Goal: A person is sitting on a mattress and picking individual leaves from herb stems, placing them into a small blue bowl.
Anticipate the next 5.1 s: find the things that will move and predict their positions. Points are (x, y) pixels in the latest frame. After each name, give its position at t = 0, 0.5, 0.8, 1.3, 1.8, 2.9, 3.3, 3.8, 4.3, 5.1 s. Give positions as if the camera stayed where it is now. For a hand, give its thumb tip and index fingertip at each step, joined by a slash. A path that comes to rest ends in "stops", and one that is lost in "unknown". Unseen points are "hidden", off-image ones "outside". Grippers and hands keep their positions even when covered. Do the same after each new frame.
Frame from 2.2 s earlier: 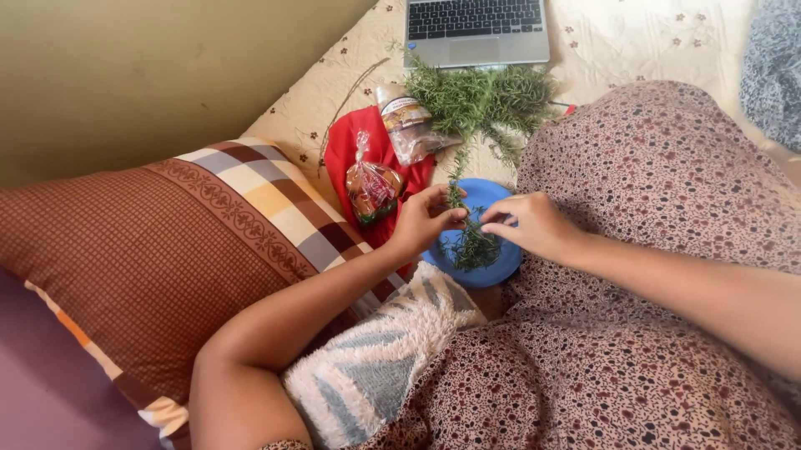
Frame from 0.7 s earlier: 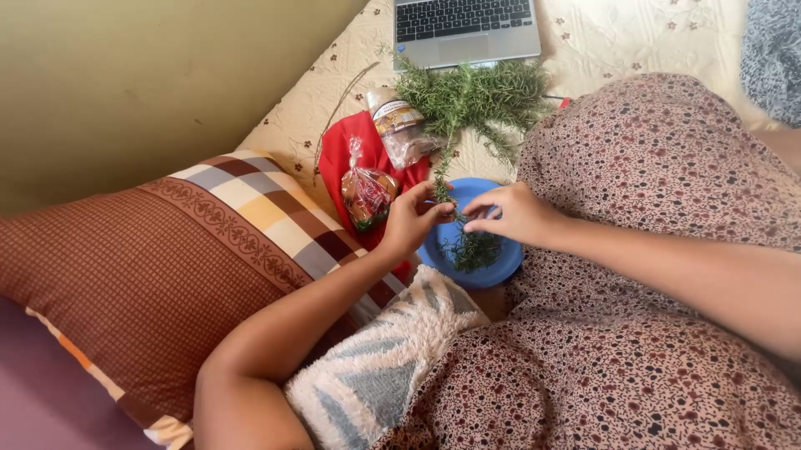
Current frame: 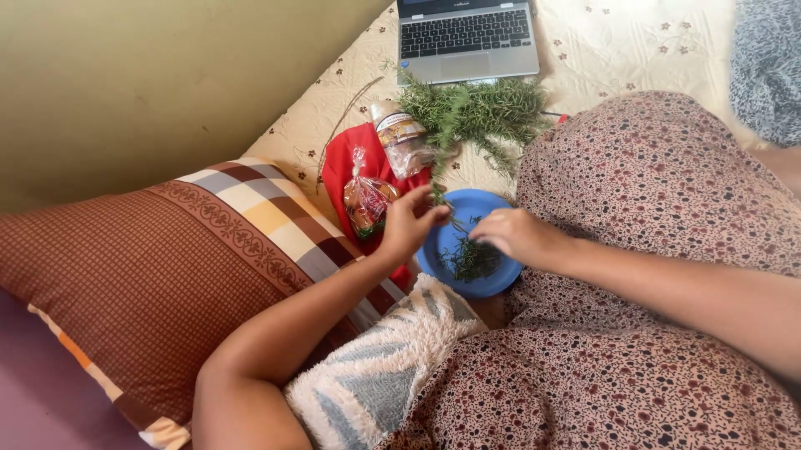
rosemary sprig: (437, 169) (459, 169) (452, 168) (436, 175) (436, 189) (438, 177) (450, 175) (455, 167) (473, 175) (475, 176)
left hand: (459, 209)/(441, 188) (475, 222)/(462, 207) (465, 217)/(455, 204) (458, 215)/(440, 204) (467, 220)/(447, 216) (468, 224)/(447, 218) (473, 230)/(455, 223) (473, 224)/(457, 216) (480, 238)/(464, 223) (472, 226)/(469, 210)

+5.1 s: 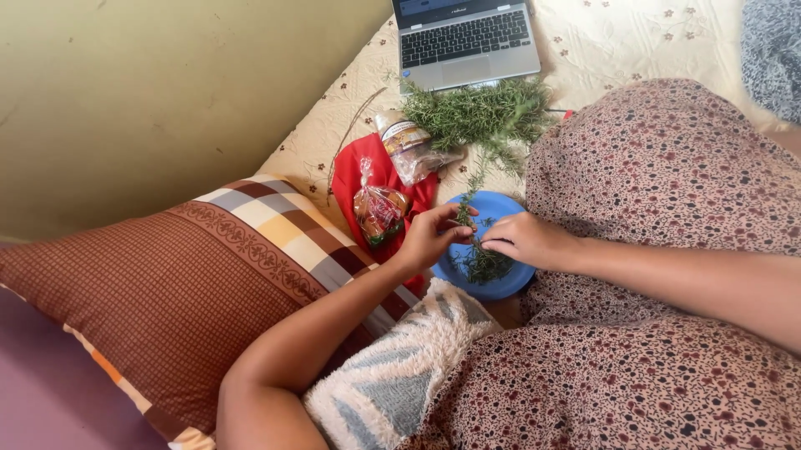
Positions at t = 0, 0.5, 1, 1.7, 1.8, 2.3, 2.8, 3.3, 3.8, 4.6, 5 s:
rosemary sprig: (477, 179) (478, 181) (475, 171) (458, 165) (475, 173) (490, 184) (448, 168) (461, 170) (463, 174) (442, 171) (441, 190)
left hand: (477, 229)/(474, 213) (479, 228)/(479, 209) (471, 220)/(468, 202) (464, 211)/(456, 188) (470, 218)/(469, 197) (485, 228)/(485, 206) (456, 205)/(455, 189) (468, 213)/(465, 202) (476, 221)/(466, 213) (472, 213)/(461, 212) (475, 223)/(463, 222)
right hand: (486, 246)/(483, 245) (484, 245)/(482, 245) (486, 240)/(482, 238) (489, 239)/(484, 239) (489, 231)/(483, 229) (486, 243)/(490, 245) (491, 229)/(487, 235) (490, 242)/(491, 242) (488, 235)/(484, 224) (493, 249)/(496, 250) (481, 242)/(482, 233)

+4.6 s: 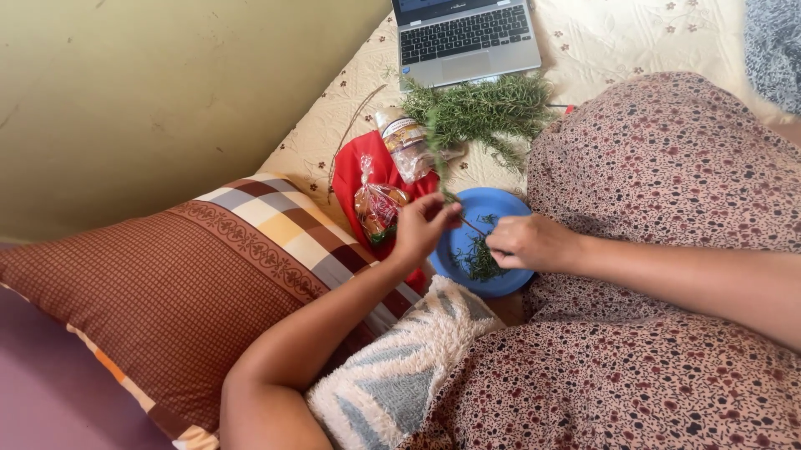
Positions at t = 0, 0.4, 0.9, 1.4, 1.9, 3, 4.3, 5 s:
rosemary sprig: (442, 171) (441, 190) (423, 188) (437, 188) (433, 172) (452, 171) (456, 179) (467, 180)
left hand: (473, 213)/(462, 212) (476, 222)/(463, 222) (468, 207)/(453, 212) (475, 217)/(462, 219) (457, 204)/(451, 208) (463, 211)/(457, 206) (452, 212)/(454, 207) (462, 222)/(465, 219)
right hand: (494, 248)/(497, 249) (482, 242)/(483, 233) (482, 239)/(492, 241) (479, 226)/(477, 218) (490, 232)/(495, 235) (481, 232)/(479, 231) (488, 236)/(489, 234) (489, 246)/(494, 250)

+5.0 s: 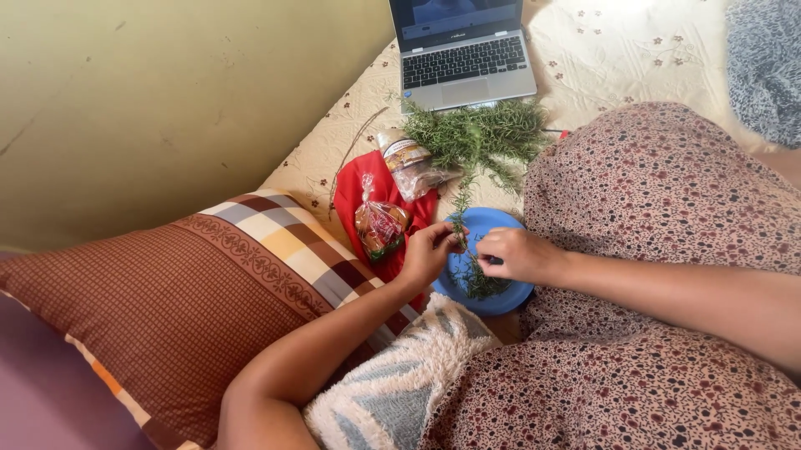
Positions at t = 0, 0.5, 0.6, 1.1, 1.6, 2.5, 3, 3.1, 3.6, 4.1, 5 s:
rosemary sprig: (463, 195) (462, 196) (463, 194) (444, 189) (452, 203) (457, 193) (451, 190) (455, 193) (474, 200) (462, 190) (458, 197)
left hand: (458, 235)/(461, 232) (458, 231)/(460, 227) (460, 230)/(462, 225) (443, 221)/(448, 216) (459, 228)/(464, 225) (456, 228)/(459, 229) (458, 224)/(452, 218) (459, 227)/(453, 221) (471, 239)/(467, 236) (461, 229)/(455, 222) (455, 229)/(452, 221)
right hand: (484, 259)/(489, 263) (484, 247)/(475, 242) (477, 255)/(472, 246) (480, 264)/(478, 266) (475, 262)/(473, 261) (478, 257)/(483, 255) (485, 248)/(480, 249) (484, 244)/(475, 247) (477, 254)/(480, 256) (479, 242)/(472, 238) (477, 234)/(475, 236)

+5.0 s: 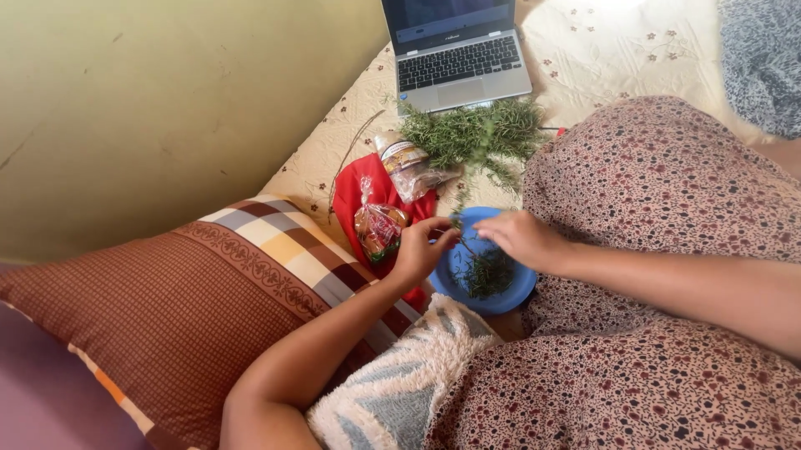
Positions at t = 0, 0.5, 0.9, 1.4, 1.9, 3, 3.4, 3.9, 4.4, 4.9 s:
rosemary sprig: (461, 200) (481, 212) (461, 205) (440, 204) (445, 194) (454, 205) (432, 196) (445, 199) (434, 199) (448, 202)
left hand: (458, 232)/(455, 225) (478, 256)/(475, 237) (476, 240)/(467, 234) (459, 228)/(457, 231) (461, 220)/(456, 220) (468, 230)/(463, 228) (441, 214)/(439, 213) (464, 227)/(456, 231) (456, 217)/(448, 222) (472, 231)/(460, 233)
right hand: (481, 237)/(478, 239) (481, 248)/(480, 248) (483, 261)/(480, 257) (487, 258)/(487, 261) (486, 267)/(478, 268) (486, 256)/(487, 259) (480, 258)/(477, 260) (471, 267)/(486, 253) (481, 277)/(490, 278) (476, 259)/(480, 245)

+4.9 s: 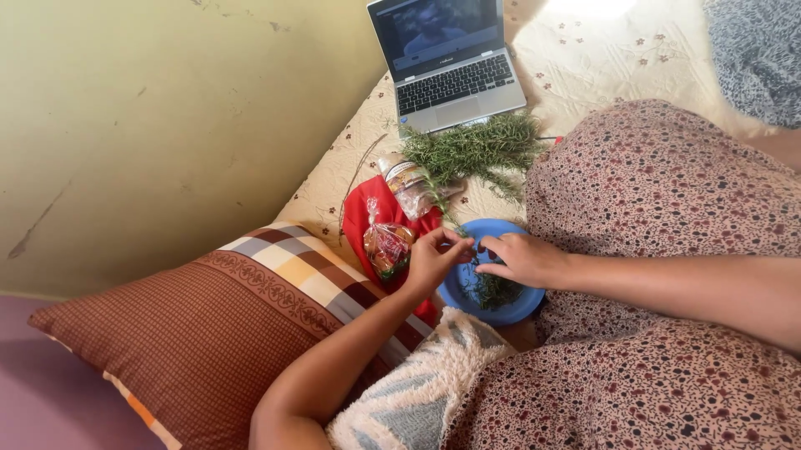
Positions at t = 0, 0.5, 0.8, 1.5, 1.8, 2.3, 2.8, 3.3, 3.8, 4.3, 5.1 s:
rosemary sprig: (448, 215) (451, 222) (440, 214) (470, 218) (439, 208) (473, 218) (458, 215) (472, 217) (455, 215) (444, 226) (425, 220)
left hand: (474, 241)/(463, 244) (478, 242)/(467, 250) (460, 230)/(449, 234) (479, 250)/(473, 249) (454, 228)/(450, 229) (478, 245)/(473, 241) (469, 234)/(463, 229) (472, 235)/(469, 227) (467, 240)/(456, 228) (480, 250)/(463, 250) (465, 238)/(447, 240)
right hand: (480, 269)/(484, 255) (489, 271)/(507, 278) (493, 252)/(483, 253) (484, 259)/(482, 259) (487, 266)/(484, 266) (481, 259)/(478, 256) (490, 247)/(479, 247) (487, 266)/(484, 265) (509, 269)/(505, 273) (482, 276)/(488, 259) (486, 249)/(482, 247)

